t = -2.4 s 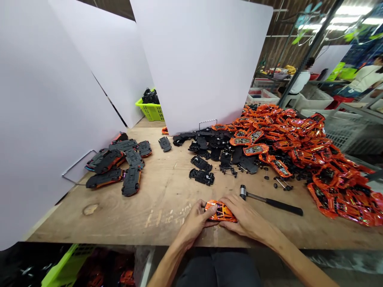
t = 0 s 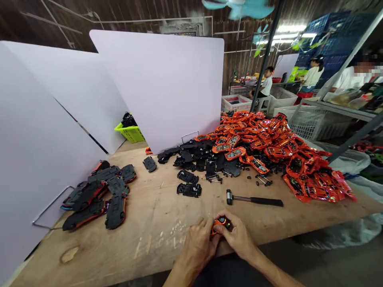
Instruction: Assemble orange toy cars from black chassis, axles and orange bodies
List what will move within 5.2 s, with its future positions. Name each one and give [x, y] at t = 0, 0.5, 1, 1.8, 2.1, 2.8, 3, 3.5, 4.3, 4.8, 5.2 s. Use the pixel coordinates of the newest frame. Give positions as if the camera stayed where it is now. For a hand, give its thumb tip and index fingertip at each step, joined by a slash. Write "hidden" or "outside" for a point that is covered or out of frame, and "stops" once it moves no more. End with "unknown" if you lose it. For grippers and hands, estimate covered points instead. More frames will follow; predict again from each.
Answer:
orange toy car: [220, 224] [221, 227] [209, 222] [221, 231] [205, 222] [203, 227] [203, 223] [203, 223] [203, 219] [214, 226] [214, 225]
small black-handled hammer: [254, 200] [254, 200] [254, 200] [254, 200] [254, 200] [230, 215] [233, 210] [232, 212] [242, 208] [239, 216] [239, 216]
left hand: [215, 231]/[215, 228] [220, 230]/[218, 222] [210, 224]/[209, 214] [223, 247]/[219, 228] [216, 242]/[213, 234] [212, 224]/[198, 222] [209, 222]/[196, 219] [209, 221]/[196, 220] [209, 221]/[205, 213] [207, 233]/[206, 225] [206, 233]/[204, 231]
right hand: [214, 224]/[215, 221] [222, 226]/[221, 221] [220, 227]/[220, 215] [219, 229]/[217, 224] [233, 199]/[232, 196] [233, 217]/[221, 209] [237, 213]/[225, 202] [235, 215]/[223, 203] [241, 204]/[234, 197] [221, 230]/[220, 220] [221, 228]/[224, 219]

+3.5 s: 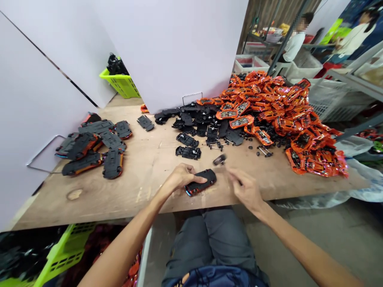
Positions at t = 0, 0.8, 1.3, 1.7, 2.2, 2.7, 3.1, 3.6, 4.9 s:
orange toy car: [200, 182] [202, 179] [211, 185] [210, 184] [209, 189] [188, 178] [107, 145] [102, 147] [102, 147]
small black-handled hammer: [233, 175] [243, 171] [263, 174] stops
black car chassis: [188, 152] [188, 152] [188, 152] [188, 152] [188, 152] [188, 152] [188, 152] [186, 153] [204, 171]
left hand: [206, 181]/[193, 179] [207, 181]/[203, 174] [204, 190]/[203, 184] [203, 190]/[200, 188] [210, 197]/[209, 186] [191, 177]/[196, 175] [116, 148]/[111, 144] [177, 148]/[173, 148] [203, 169]/[200, 173]
right hand: [233, 178]/[222, 167] [239, 170]/[233, 163] [217, 188]/[217, 181] [217, 187]/[220, 180] [215, 191]/[213, 173] [241, 173]/[239, 167] [248, 163]/[248, 156] [191, 161]/[190, 152] [204, 173]/[202, 165]

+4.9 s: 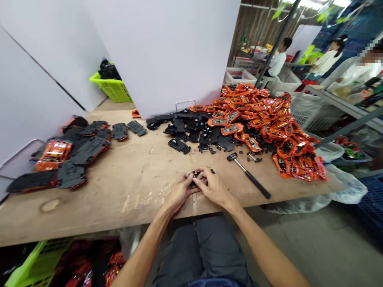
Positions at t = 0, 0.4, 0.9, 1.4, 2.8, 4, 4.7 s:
black car chassis: [196, 177] [199, 179] [199, 186] [190, 188] [193, 190] [209, 179] [204, 177]
orange car body: [251, 143] [251, 143] [241, 157] [226, 170] [194, 183] [208, 183] [204, 182]
left hand: [195, 174]/[192, 179] [195, 173]/[188, 179] [193, 178]/[186, 180] [188, 179]/[183, 183] [190, 178]/[184, 182] [210, 186]/[207, 184] [202, 179]/[202, 181]
right hand: [195, 178]/[194, 171] [220, 161]/[221, 152] [245, 153]/[243, 149] [222, 176]/[224, 163] [196, 193]/[195, 175] [209, 182]/[213, 176] [208, 184]/[208, 178]

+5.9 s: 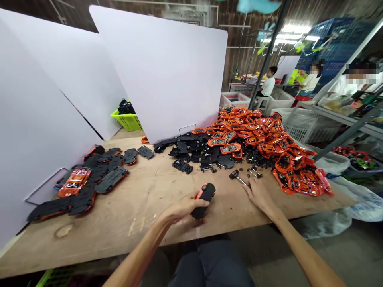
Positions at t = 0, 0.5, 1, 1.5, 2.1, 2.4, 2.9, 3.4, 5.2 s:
small black-handled hammer: [247, 186] [234, 196] [235, 200] [239, 202] [239, 194] stops
black car chassis: [205, 200] [200, 202] [198, 204] [199, 204] [200, 195] [200, 210] [202, 210] [202, 215] [112, 184]
orange car body: [200, 195] [198, 208] [198, 209] [198, 210] [204, 190] [199, 205] [201, 204] [202, 210] [110, 179]
black car chassis: [183, 167] [183, 167] [183, 167] [183, 167] [183, 167] [183, 167] [183, 167] [183, 167] [192, 171]
left hand: [208, 206]/[206, 203] [204, 200]/[194, 200] [204, 199]/[194, 198] [204, 199]/[193, 198] [199, 195]/[195, 187] [197, 211]/[197, 205] [197, 211]/[195, 209] [203, 217]/[199, 206] [141, 150]/[145, 152]
right hand: [244, 183]/[247, 185] [230, 197]/[220, 188] [232, 200]/[220, 191] [235, 206]/[222, 195] [212, 203]/[214, 191] [210, 209]/[207, 201] [210, 206]/[211, 200] [213, 211]/[208, 194] [195, 181]/[195, 179]

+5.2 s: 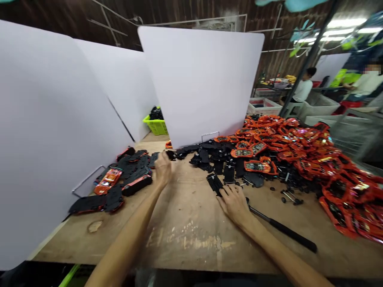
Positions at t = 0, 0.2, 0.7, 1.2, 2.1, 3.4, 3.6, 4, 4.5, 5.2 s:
black car chassis: [168, 156] [186, 176] [229, 216] [227, 218] [232, 222] [210, 237] [219, 244] [216, 243] [218, 231] [238, 233]
orange car body: [258, 167] [258, 167] [258, 167] [258, 167] [257, 166] [225, 231] [221, 232] [219, 232] [220, 234] [235, 237]
left hand: [167, 156]/[170, 158] [173, 172]/[179, 173] [221, 208]/[218, 211] [219, 210]/[214, 213] [225, 213]/[218, 218] [206, 210]/[213, 228] [211, 220]/[210, 229] [214, 226]/[207, 229] [215, 233]/[208, 229] [241, 248]/[237, 238]
right hand: [219, 197]/[218, 194] [238, 191]/[238, 187] [246, 188]/[246, 189] [243, 185]/[245, 188] [247, 185]/[247, 170] [230, 249]/[223, 226] [223, 246]/[216, 226] [221, 247]/[215, 227] [227, 240]/[225, 219] [236, 237]/[237, 230]

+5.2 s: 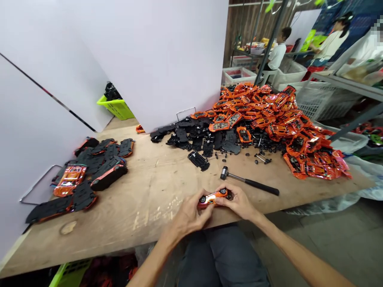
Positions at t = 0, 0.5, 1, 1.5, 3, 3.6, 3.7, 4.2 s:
small black-handled hammer: [249, 183] [249, 183] [249, 183] [249, 183] [236, 194] [237, 185] [241, 191] [252, 180]
black car chassis: [215, 195] [217, 190] [213, 188] [213, 188] [199, 196] [200, 196] [199, 196] [203, 185]
orange car body: [215, 199] [217, 193] [213, 189] [213, 191] [198, 203] [199, 205] [198, 205] [206, 180]
left hand: [218, 206]/[216, 199] [219, 196]/[216, 192] [212, 189]/[208, 189] [208, 190]/[211, 189] [203, 193]/[192, 194] [203, 193]/[193, 194] [203, 193]/[193, 195] [205, 188]/[201, 179]
right hand: [215, 199]/[215, 193] [218, 195]/[221, 183] [221, 190]/[216, 184] [217, 191]/[217, 186] [235, 192]/[218, 184] [233, 189]/[216, 181] [236, 190]/[221, 182] [216, 190]/[217, 178]

